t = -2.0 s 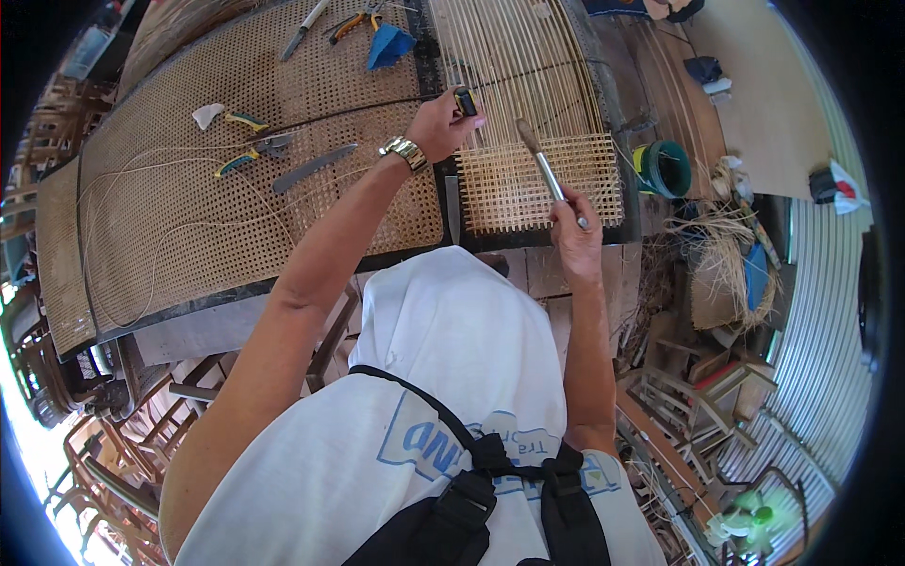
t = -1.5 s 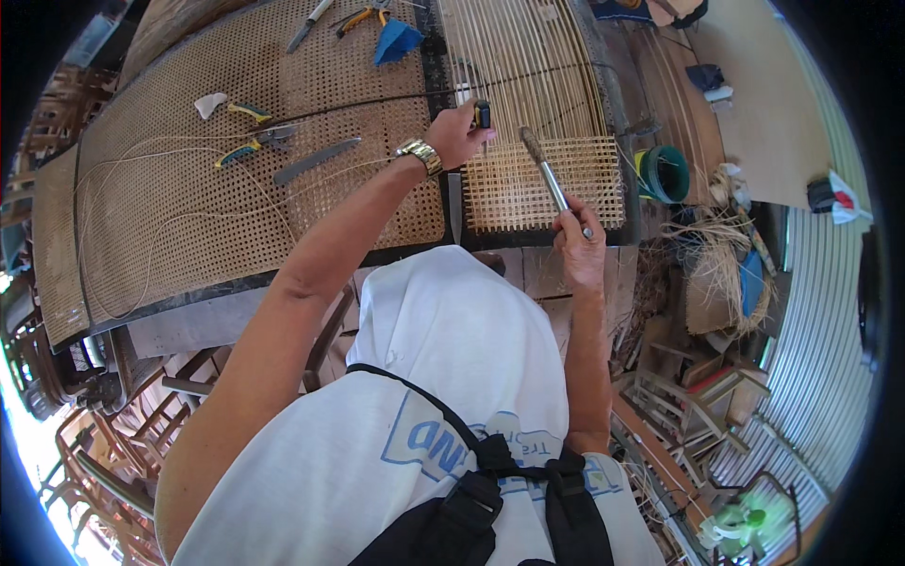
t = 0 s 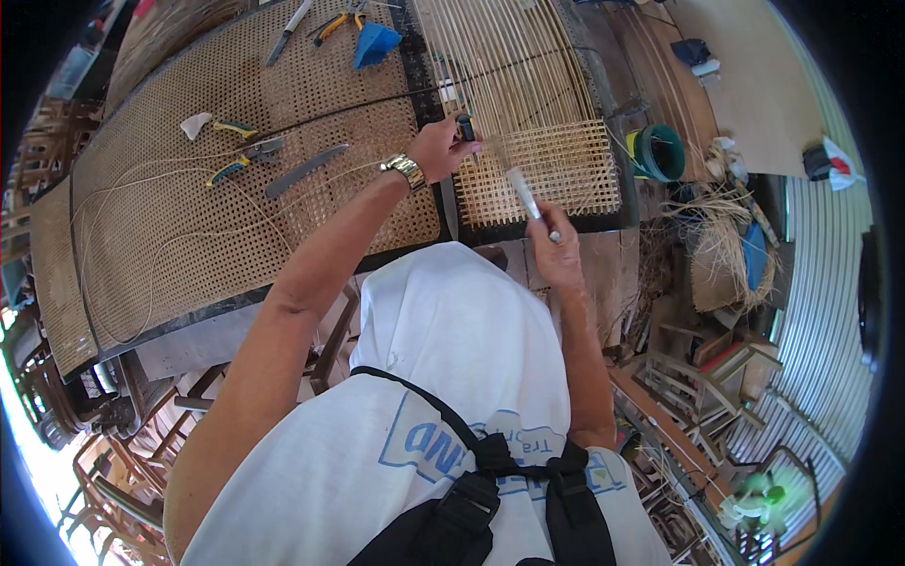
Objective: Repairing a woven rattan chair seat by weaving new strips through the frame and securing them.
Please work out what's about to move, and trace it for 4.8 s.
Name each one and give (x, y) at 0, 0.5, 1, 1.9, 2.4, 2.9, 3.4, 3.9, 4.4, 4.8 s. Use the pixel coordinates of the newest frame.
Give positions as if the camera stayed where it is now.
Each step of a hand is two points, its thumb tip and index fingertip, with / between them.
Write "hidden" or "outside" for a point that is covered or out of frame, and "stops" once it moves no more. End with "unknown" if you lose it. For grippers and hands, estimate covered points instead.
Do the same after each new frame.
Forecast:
awl with black and yellow handle: (467, 132) (462, 135) (465, 136) (461, 129) (465, 132) (440, 113) (461, 107) (460, 105) (455, 110) (443, 101)
metal striking tool with silver handle: (523, 191) (519, 202) (533, 200) (532, 197) (535, 198) (540, 194) (536, 179) (529, 165) stops
left hand: (477, 145)/(471, 131) (476, 149)/(469, 136) (479, 152)/(471, 140) (475, 139)/(463, 126) (476, 146)/(470, 130) (457, 121)/(449, 116) (472, 121)/(465, 108) (470, 120)/(458, 99) (467, 124)/(461, 111) (461, 112)/(456, 103)
right hand: (533, 220)/(531, 203) (540, 229)/(536, 212) (546, 231)/(546, 212) (545, 227)/(543, 209) (542, 231)/(541, 213) (549, 227)/(548, 211) (542, 211)/(542, 193) (535, 197)/(535, 182) (538, 194)/(538, 180) (538, 201)/(535, 186)

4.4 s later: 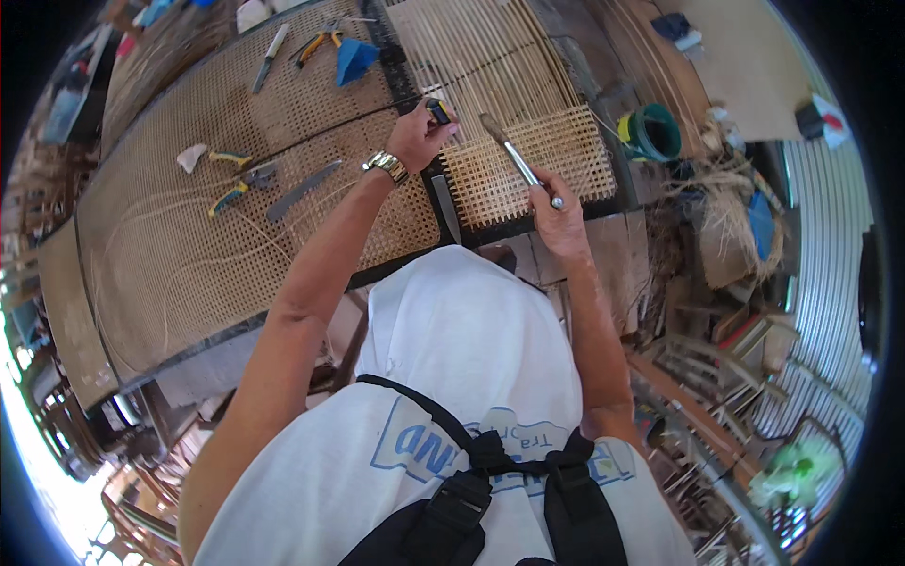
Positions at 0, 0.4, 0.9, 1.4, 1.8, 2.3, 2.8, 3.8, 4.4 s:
awl with black and yellow handle: (441, 115) (428, 107) (430, 108) (432, 116) (435, 116) (440, 120) (452, 131) (450, 137) (461, 149)
metal striking tool with silver handle: (519, 161) (521, 166) (512, 164) (520, 168) (513, 175) (532, 171) (523, 171) (539, 198) (539, 199)
left hand: (454, 127)/(448, 115) (446, 116)/(441, 108) (448, 120)/(442, 109) (450, 128)/(444, 115) (452, 128)/(444, 119) (454, 133)/(450, 121) (464, 146)/(460, 134) (464, 152)/(457, 139) (471, 164)/(466, 148)
right hand: (533, 188)/(532, 174) (533, 195)/(528, 180) (524, 189)/(521, 175) (535, 192)/(528, 183) (529, 194)/(523, 184) (546, 197)/(538, 186) (534, 197)/(530, 184) (554, 227)/(549, 213) (553, 228)/(550, 215)

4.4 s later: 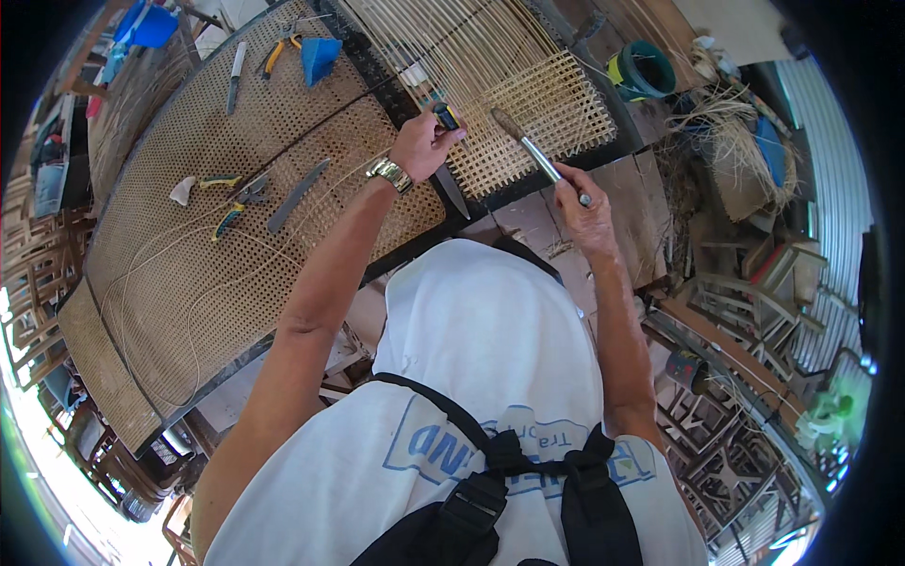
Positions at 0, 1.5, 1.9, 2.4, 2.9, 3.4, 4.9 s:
awl with black and yellow handle: (448, 120) (454, 133) (442, 131) (459, 141) (449, 155) (457, 158) (441, 154)
metal striking tool with silver handle: (539, 156) (526, 179) (529, 174) (547, 182) (517, 231) (512, 222) (554, 201)
left hand: (462, 133)/(453, 118) (467, 146)/(459, 130) (461, 142)/(450, 126) (477, 155)/(467, 140) (466, 165)/(458, 155) (472, 168)/(463, 156) (459, 159)/(446, 150)
right hand: (560, 183)/(554, 170) (550, 201)/(544, 187) (557, 197)/(549, 183) (567, 212)/(559, 197) (548, 252)/(540, 235) (530, 253)/(524, 233) (568, 236)/(566, 214)

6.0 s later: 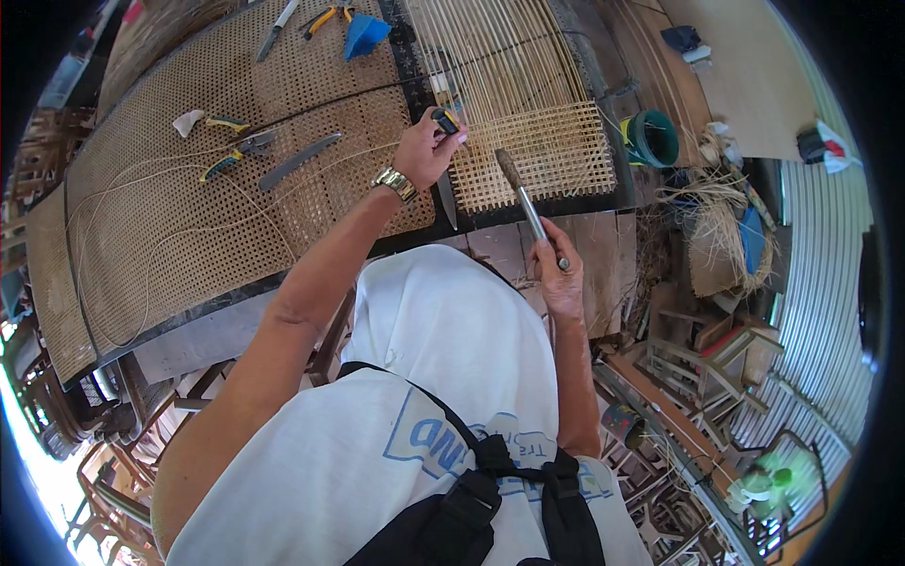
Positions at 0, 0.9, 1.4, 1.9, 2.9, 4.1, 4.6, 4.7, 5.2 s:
awl with black and yellow handle: (448, 126) (463, 124) (458, 117) (454, 106) (444, 91) (446, 117) (458, 125) (462, 124) (466, 127)
metal striking tool with silver handle: (529, 208) (507, 196) (508, 187) (515, 176) (518, 161) (536, 187) (525, 182) (526, 182) (514, 198)
left hand: (466, 137)/(456, 124) (470, 139)/(466, 122) (468, 128)/(463, 115) (463, 121)/(458, 105) (458, 104)/(454, 91) (460, 128)/(455, 118) (468, 138)/(465, 122) (469, 137)/(467, 124) (470, 139)/(468, 133)
right hand: (540, 243)/(540, 223) (523, 226)/(522, 205) (523, 219)/(522, 201) (525, 208)/(525, 190) (523, 195)/(525, 175) (543, 218)/(544, 200) (529, 214)/(530, 197) (529, 212)/(531, 195) (529, 224)/(528, 206)

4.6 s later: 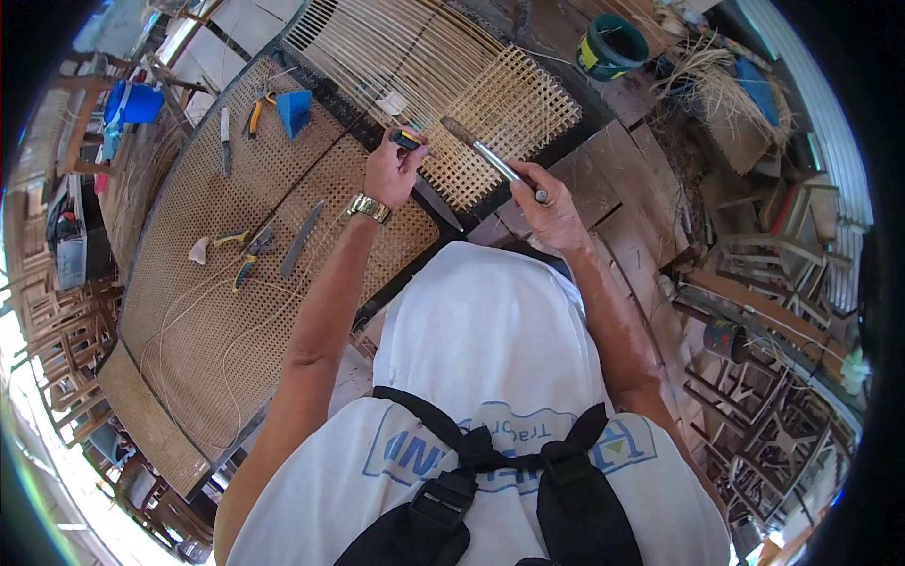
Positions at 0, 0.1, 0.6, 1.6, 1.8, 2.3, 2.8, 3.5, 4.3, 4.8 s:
awl with black and yellow handle: (409, 141) (412, 138) (419, 139) (402, 134) (410, 136) (408, 140) (415, 146) (414, 148) (362, 147) (377, 125)
metal striking tool with silver handle: (493, 158) (494, 157) (493, 177) (492, 156) (482, 164) (494, 156) (512, 164) (494, 184) (522, 163) (492, 151)
left hand: (424, 147)/(414, 135) (425, 145)/(417, 136) (428, 147)/(424, 142) (418, 141)/(410, 132) (422, 143)/(414, 133) (423, 145)/(415, 136) (432, 154)/(422, 142) (432, 154)/(423, 143) (386, 147)/(384, 142) (397, 124)/(383, 120)
right hand: (513, 186)/(507, 168) (512, 183)/(507, 166) (519, 194)/(511, 177) (512, 180)/(507, 165) (504, 186)/(499, 171) (513, 179)/(507, 164) (532, 188)/(526, 174) (521, 200)/(512, 187) (540, 198)/(537, 172) (513, 177)/(508, 163)

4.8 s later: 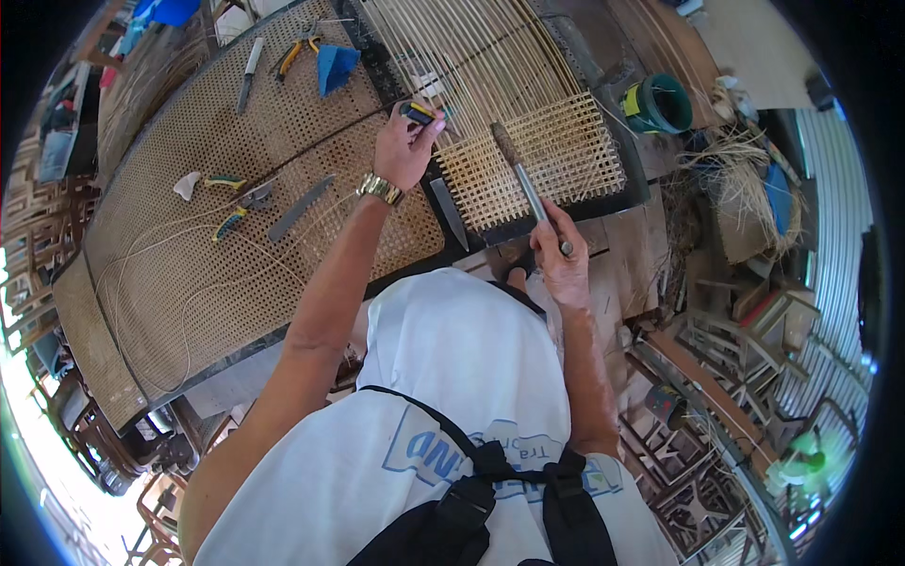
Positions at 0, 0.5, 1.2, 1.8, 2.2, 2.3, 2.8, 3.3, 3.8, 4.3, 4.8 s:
awl with black and yellow handle: (421, 116) (431, 116) (447, 109) (441, 111) (444, 114) (442, 115) (439, 114) (445, 105) (434, 108) (440, 121) (449, 129)
metal striking tool with silver handle: (529, 188) (541, 185) (543, 162) (540, 162) (540, 162) (538, 164) (510, 174) (531, 165) (531, 167) (535, 171) (547, 175)
left hand: (442, 123)/(429, 112) (447, 124)/(437, 114) (459, 120)/(451, 104) (457, 122)/(448, 110) (459, 127)/(448, 114) (457, 129)/(447, 114) (452, 126)/(443, 111) (462, 118)/(444, 105) (456, 123)/(443, 109) (458, 133)/(448, 118) (463, 139)/(455, 127)
right hand: (541, 223)/(538, 203) (556, 220)/(553, 201) (553, 197)/(553, 177) (551, 194)/(550, 176) (550, 196)/(549, 177) (544, 197)/(545, 178) (531, 205)/(528, 187) (545, 197)/(543, 179) (543, 201)/(540, 181) (547, 206)/(542, 188) (558, 206)/(554, 188)

